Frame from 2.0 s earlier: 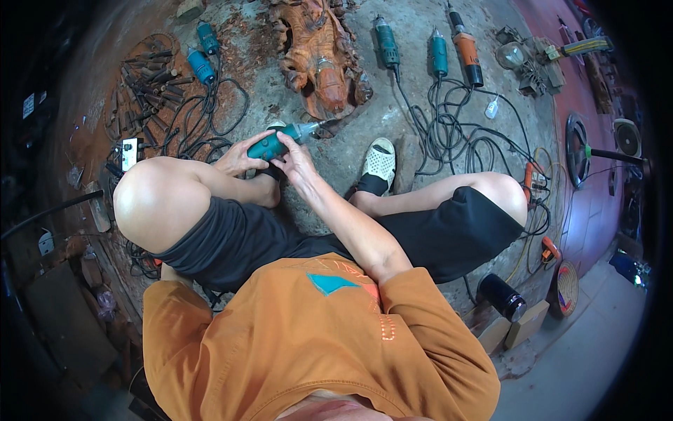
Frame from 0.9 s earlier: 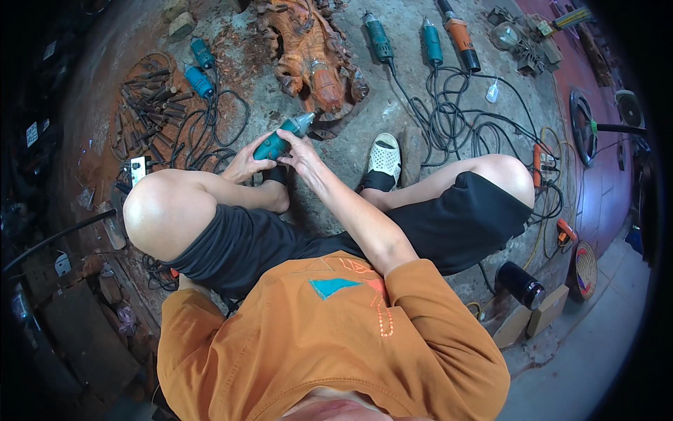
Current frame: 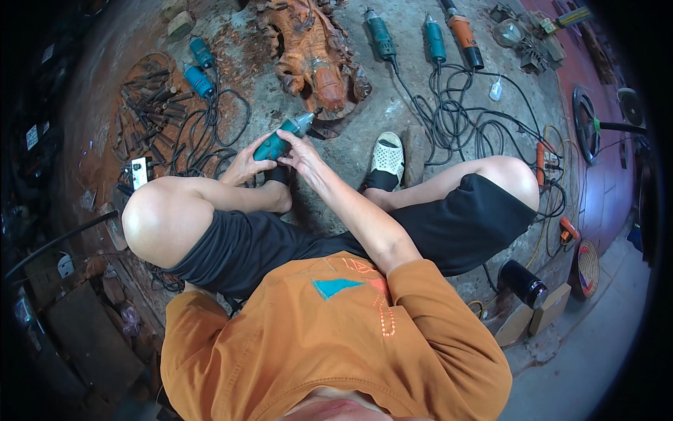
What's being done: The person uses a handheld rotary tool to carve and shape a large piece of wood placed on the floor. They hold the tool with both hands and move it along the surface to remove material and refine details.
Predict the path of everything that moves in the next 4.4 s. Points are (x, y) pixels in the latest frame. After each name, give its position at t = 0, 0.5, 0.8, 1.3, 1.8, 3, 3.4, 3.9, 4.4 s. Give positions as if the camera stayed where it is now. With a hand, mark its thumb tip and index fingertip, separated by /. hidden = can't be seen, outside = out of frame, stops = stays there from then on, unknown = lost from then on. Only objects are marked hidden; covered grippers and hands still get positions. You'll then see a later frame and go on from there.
teal handheld rotary tool: (280, 140) (279, 150) (278, 142) (271, 149) (225, 112) (258, 89) (260, 90) (262, 94) (260, 97)
left hand: (274, 167)/(273, 134) (272, 175)/(275, 141) (273, 168)/(272, 134) (262, 176)/(269, 140) (206, 141)/(225, 96) (238, 113)/(254, 75) (240, 113)/(256, 75) (242, 115)/(258, 78) (243, 119)/(259, 82)
right hand: (278, 131)/(287, 130) (280, 141)/(289, 139) (277, 133)/(286, 131) (276, 138)/(279, 138) (239, 102)/(231, 105) (274, 77)/(261, 80) (276, 78)/(262, 81) (277, 83)/(264, 86) (277, 85)/(264, 88)

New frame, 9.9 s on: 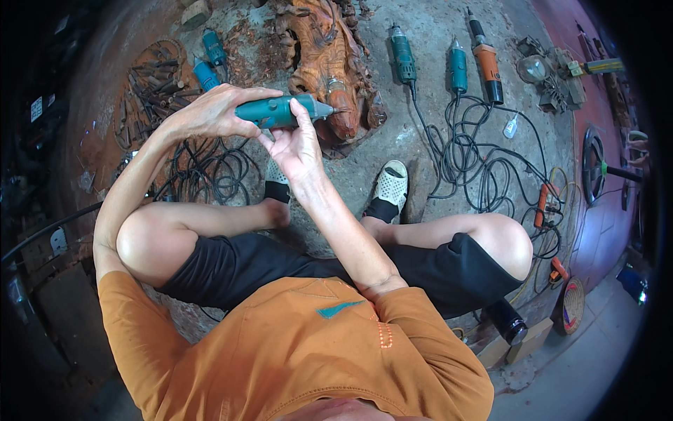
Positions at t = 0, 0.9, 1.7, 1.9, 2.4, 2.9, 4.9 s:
teal handheld rotary tool: (273, 111) (279, 108) (283, 104) (286, 102) (287, 103) (282, 106) (262, 119)
left hand: (256, 137)/(280, 92) (255, 129)/(283, 87) (255, 126)/(287, 84) (265, 121)/(292, 82) (264, 124)/(293, 84) (258, 128)/(290, 85) (242, 141)/(266, 100)
right hand: (295, 101)/(284, 98) (302, 97)/(288, 95) (305, 92)/(290, 90) (311, 91)/(293, 89) (313, 92)/(294, 90) (305, 94)/(290, 92) (283, 108)/(270, 106)

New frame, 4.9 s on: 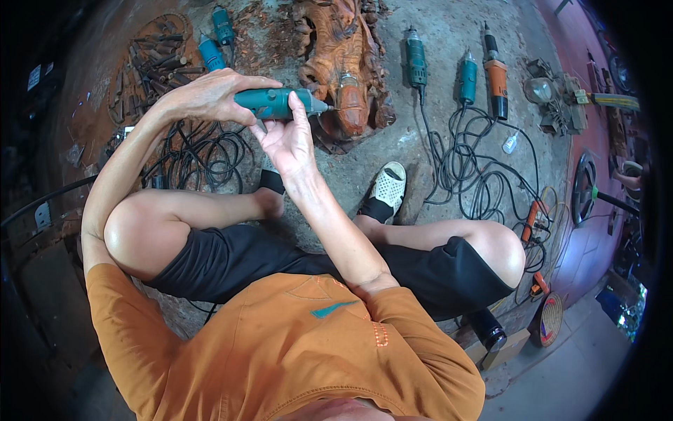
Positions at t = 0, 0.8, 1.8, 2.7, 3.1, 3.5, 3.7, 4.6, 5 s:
teal handheld rotary tool: (270, 102) (278, 99) (287, 86) (286, 95) (286, 86) stops
left hand: (247, 123)/(277, 84) (253, 118)/(284, 78) (265, 108)/(290, 68) (263, 112)/(292, 75) (265, 103)/(291, 66) (268, 106)/(295, 66) (268, 110)/(294, 70) (262, 108)/(288, 68) (264, 103)/(291, 66)
right hand: (295, 94)/(279, 90) (302, 88)/(282, 85) (312, 77)/(288, 73) (312, 86)/(286, 82) (311, 77)/(286, 73) stops

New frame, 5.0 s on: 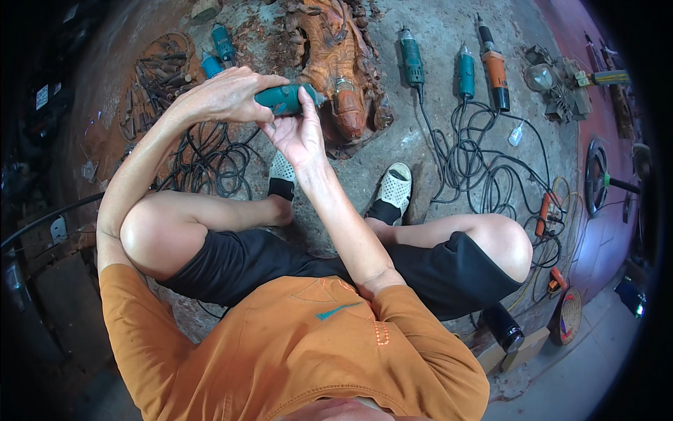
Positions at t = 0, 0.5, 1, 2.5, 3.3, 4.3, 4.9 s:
teal handheld rotary tool: (282, 99) (282, 105) (281, 107) (282, 106) (261, 101) (313, 74) (318, 75)
left hand: (261, 117)/(284, 80) (263, 123)/(285, 85) (260, 126)/(281, 89) (248, 151)/(285, 82) (229, 134)/(264, 81) (287, 88)/(318, 51) (299, 80)/(327, 54)
right hand: (305, 88)/(283, 86) (305, 93)/(282, 91) (304, 96)/(283, 95) (297, 88)/(284, 83) (282, 85)/(263, 82) (347, 65)/(312, 60) (349, 67)/(317, 64)

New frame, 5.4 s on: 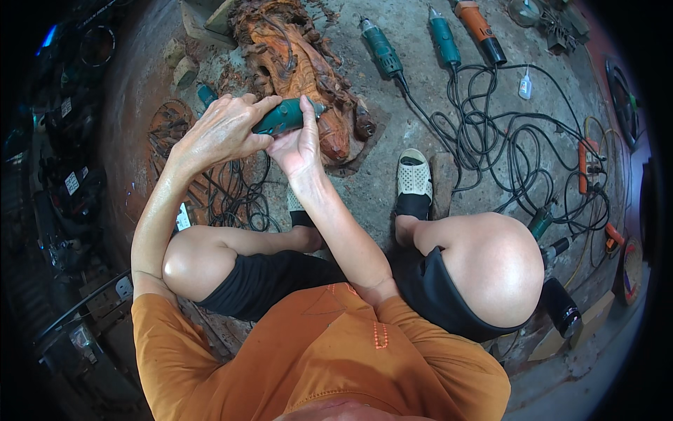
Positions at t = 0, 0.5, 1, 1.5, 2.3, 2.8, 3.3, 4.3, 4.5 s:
left hand: (258, 135)/(275, 95) (260, 135)/(279, 95) (264, 139)/(278, 97) (265, 138)/(280, 97) (265, 142)/(280, 99) (267, 145)/(281, 100) (268, 146)/(284, 100) (263, 150)/(280, 106) (255, 147)/(269, 103)

